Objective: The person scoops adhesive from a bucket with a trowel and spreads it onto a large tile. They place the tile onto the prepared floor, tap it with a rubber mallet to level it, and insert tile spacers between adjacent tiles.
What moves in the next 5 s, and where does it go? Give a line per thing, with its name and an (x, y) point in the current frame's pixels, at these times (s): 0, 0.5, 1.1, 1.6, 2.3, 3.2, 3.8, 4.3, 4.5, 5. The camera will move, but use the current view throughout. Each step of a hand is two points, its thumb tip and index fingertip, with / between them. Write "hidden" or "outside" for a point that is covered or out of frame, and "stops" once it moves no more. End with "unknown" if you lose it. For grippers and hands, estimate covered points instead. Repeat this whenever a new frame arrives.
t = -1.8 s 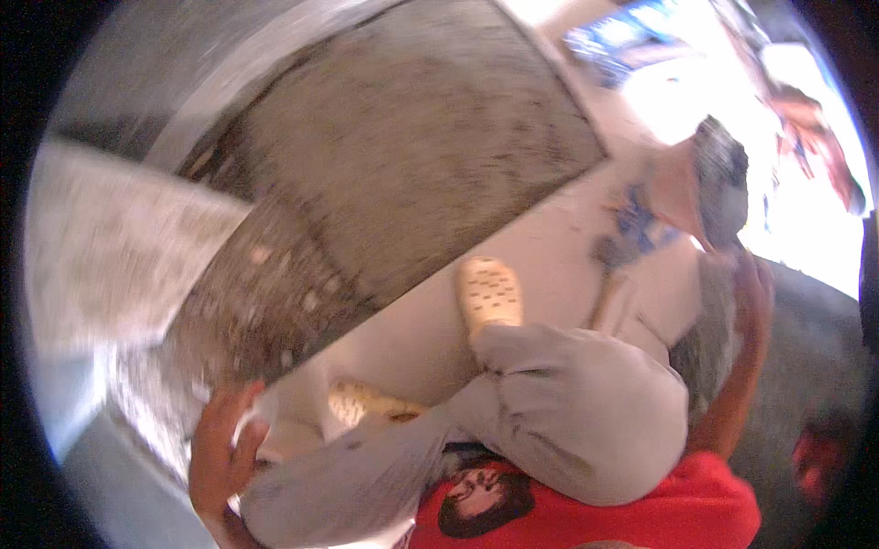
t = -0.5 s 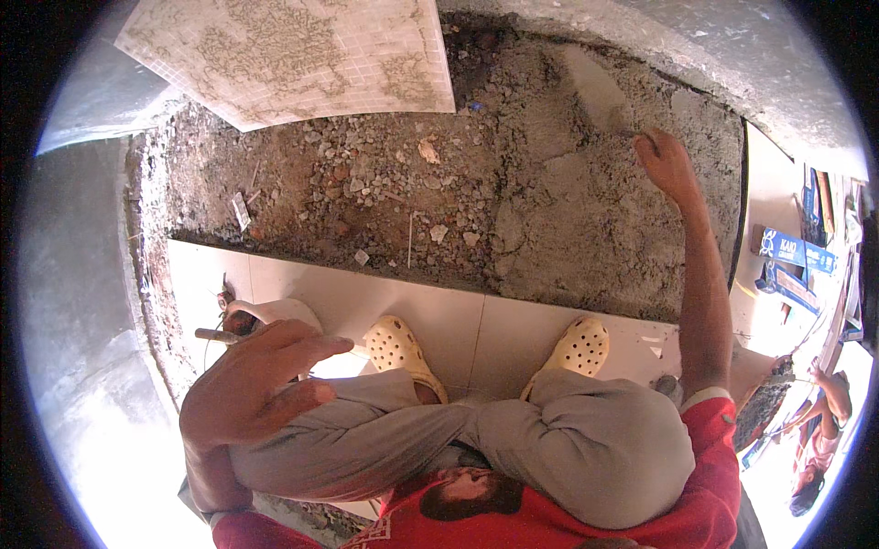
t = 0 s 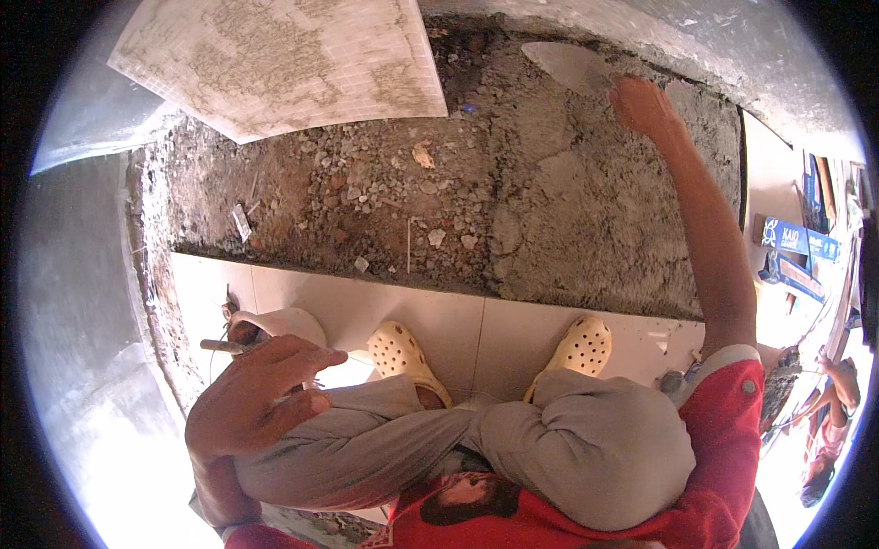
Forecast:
pointed trowel with light wooden handle: (577, 69) (570, 81) (568, 104) (577, 150) (613, 176) (375, 186) (289, 260) stops
rectangular flat spreading trowel: hidden hidden hidden hidden hidden (254, 379) (268, 380) (225, 402) (222, 436) (239, 441)
orange adhesive bucket with wire handle: (275, 331) (275, 331) (275, 331) (275, 331) (275, 331) (275, 331) (268, 353) (258, 366) (249, 372) (232, 376)
left hand: (325, 406)/(334, 353) (328, 401)/(339, 349) (323, 407)/(334, 352) (321, 405)/(331, 351) (256, 417)/(265, 373) (261, 385)/(258, 368) (268, 381)/(261, 372) (226, 416)/(222, 398) (231, 451)/(219, 433) (247, 449)/(239, 432)
right hand: (612, 90)/(623, 88) (609, 106)/(618, 101) (597, 130)/(609, 130) (610, 182)/(620, 178) (624, 251)/(632, 234) (402, 200)/(404, 167) (225, 346)/(229, 347) (211, 357)/(210, 359) (201, 368)/(201, 364) (202, 361)/(201, 347)

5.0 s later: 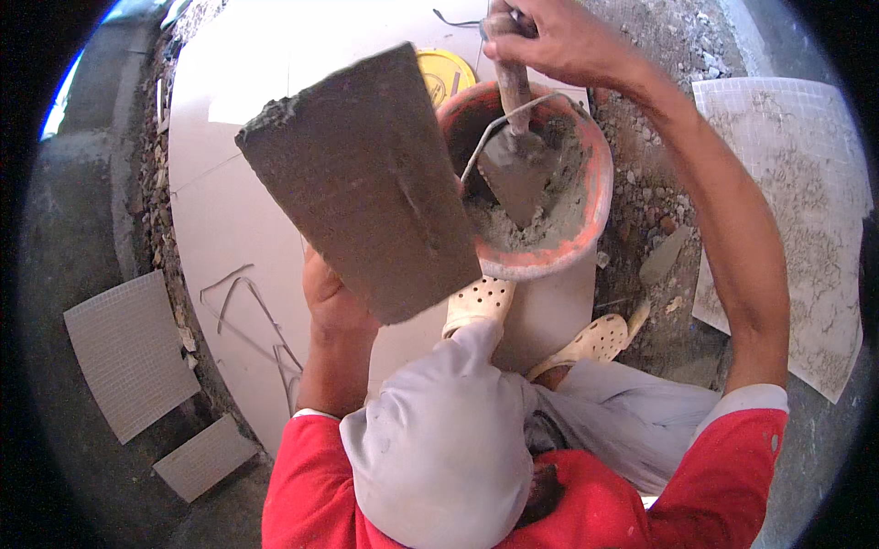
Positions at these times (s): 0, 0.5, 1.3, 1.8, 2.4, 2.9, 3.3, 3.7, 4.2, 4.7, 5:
rounded trowel with mortar-stained handle: (518, 148) (535, 160) (564, 183) (577, 156) (590, 126) (559, 167) (554, 192) (597, 171) (654, 110) (697, 99) (628, 166)
rectangular flat spreading trowel: (363, 181) (380, 134) (378, 149) (380, 164) (399, 131) (432, 87) (425, 84) (387, 88) (503, 91) (521, 100) (473, 96)
left hand: (364, 215)/(390, 177) (360, 148)/(391, 124) (359, 158)/(381, 130) (362, 176)/(382, 144) (379, 140)/(402, 112) (405, 91)/(432, 70) (395, 88)/(425, 65) (371, 94)/(399, 77) (495, 104)/(497, 70) (517, 112)/(531, 81) (493, 130)/(497, 100)

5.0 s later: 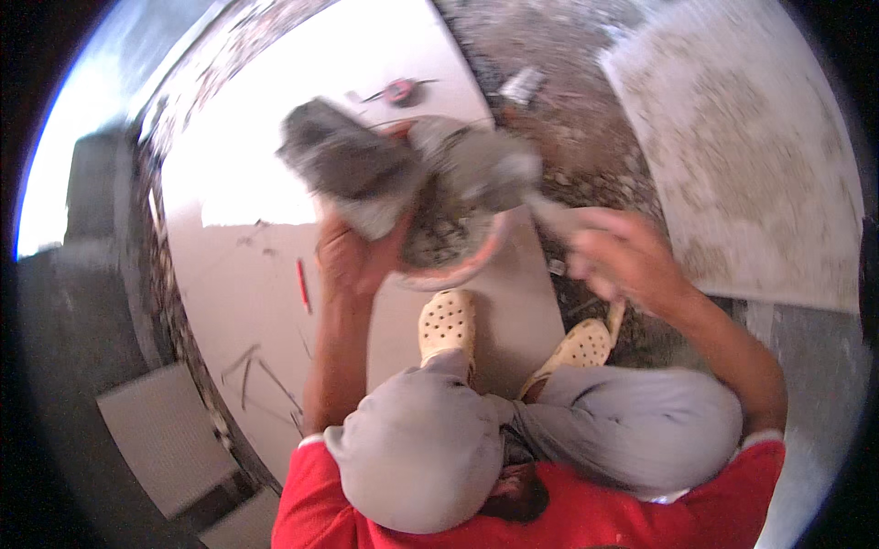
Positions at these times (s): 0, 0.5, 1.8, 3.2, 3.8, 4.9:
rounded trowel with mortar-stained handle: (497, 172) (514, 242) stops
rectangular flat spreading trowel: (357, 167) (556, 66) (626, 83) (789, 86) (839, 236) (784, 101)
left hand: (375, 190)/(381, 162) (572, 114)/(568, 91) (626, 88)/(623, 86) (785, 89)/(777, 71) (823, 236)/(830, 219) (778, 107)/(773, 86)
right hand: (577, 241)/(560, 237) (609, 256)/(595, 241) (769, 422)/(759, 413) (772, 421)/(760, 410) (774, 428)/(760, 409) (764, 412)/(752, 398)

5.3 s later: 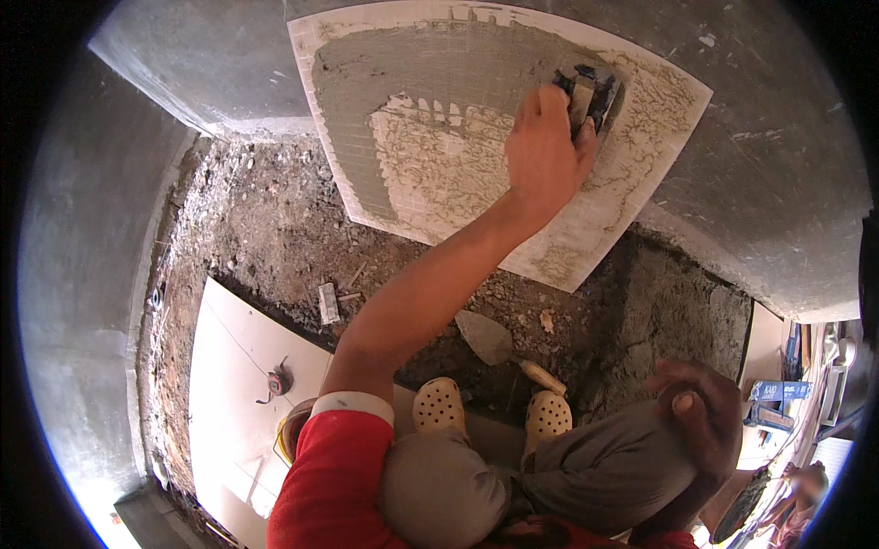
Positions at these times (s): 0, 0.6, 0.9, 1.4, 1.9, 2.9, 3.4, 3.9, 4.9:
rectangular flat spreading trowel: (588, 100) (448, 47) (351, 55) (335, 58) (342, 87) (333, 54) (469, 137) (350, 186) (378, 169)
left hand: (589, 131)/(565, 108) (464, 74)/(434, 62) (365, 66)/(338, 64) (342, 60)/(319, 59) (343, 87)/(329, 95) (333, 56)/(319, 64) (461, 148)/(443, 140) (354, 192)/(345, 187) (375, 169)/(376, 173)
right hand: (680, 395)/(667, 371) (670, 381)/(658, 358) (667, 370)/(658, 349) (666, 364)/(653, 344) (674, 361)/(660, 344) (670, 353)/(653, 341) (671, 352)/(657, 347) (687, 339)/(671, 334) (692, 333)/(683, 322)

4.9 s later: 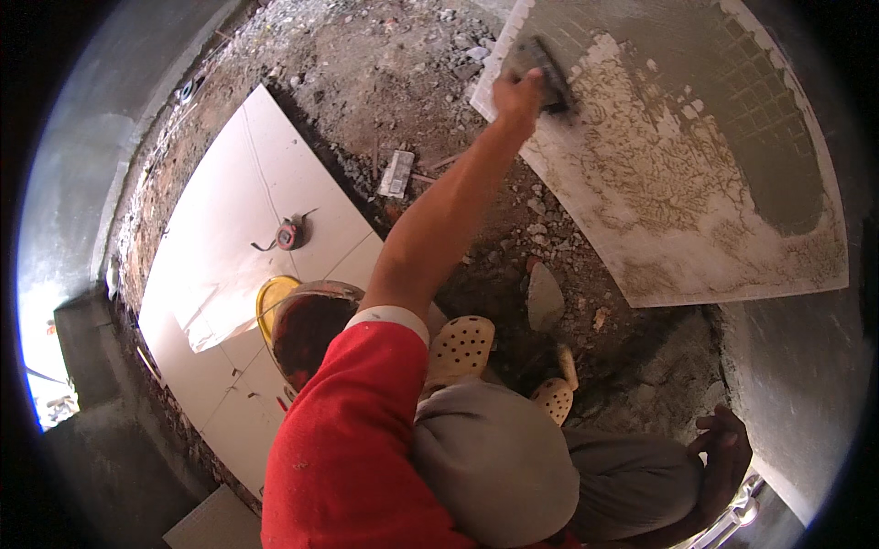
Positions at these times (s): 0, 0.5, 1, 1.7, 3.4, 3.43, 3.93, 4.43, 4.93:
rectangular flat spreading trowel: (541, 75) (505, 111) (502, 115) outside (691, 49) (695, 46) (601, 61) (574, 143) (551, 203)
left hand: (541, 74)/(535, 78) (505, 110)/(508, 111) (494, 113)/(493, 122) outside (670, 37)/(639, 37) (680, 34)/(649, 32) (594, 51)/(584, 60) (656, 26)/(651, 30) (545, 219)/(543, 197)
right hand: (731, 427)/(720, 409) (732, 420)/(720, 412) (731, 415)/(720, 400) (733, 425)/(719, 409) (732, 442)/(723, 426) (733, 440)/(722, 424) (730, 438)/(717, 419) (731, 443)/(721, 426) (729, 448)/(723, 426)

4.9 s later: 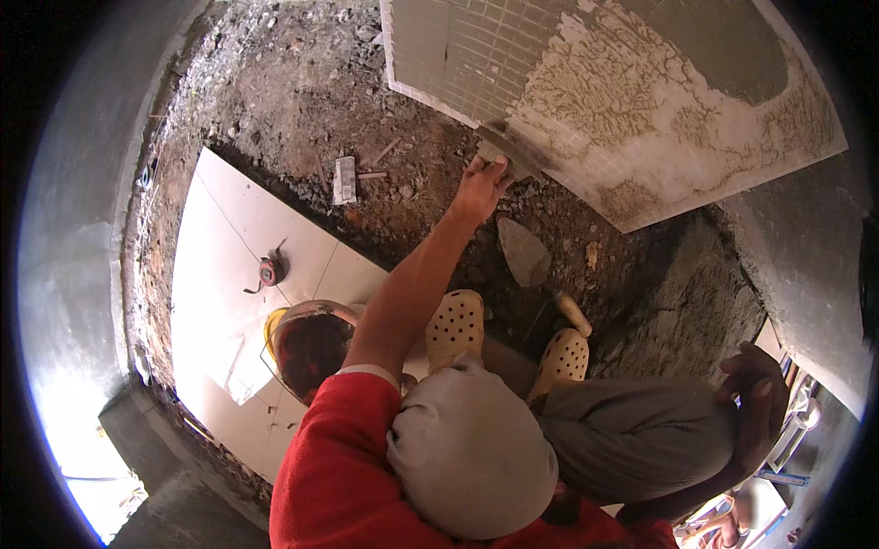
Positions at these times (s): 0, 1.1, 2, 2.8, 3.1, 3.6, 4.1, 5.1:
rectangular flat spreading trowel: (507, 154) (497, 50) (420, 89) outside (745, 64) (788, 99) outside outside
left hand: (505, 172)/(497, 151) (487, 57)/(484, 47) (415, 93)/(414, 88) outside (742, 83)/(722, 52) (778, 125)/(770, 93) outside outside
right hand: (758, 374)/(749, 345) (762, 396)/(756, 362) (765, 359)/(747, 344) (755, 411)/(752, 380) (755, 426)/(740, 397) (760, 449)/(736, 407) (762, 445)/(732, 399) (765, 436)/(735, 390)

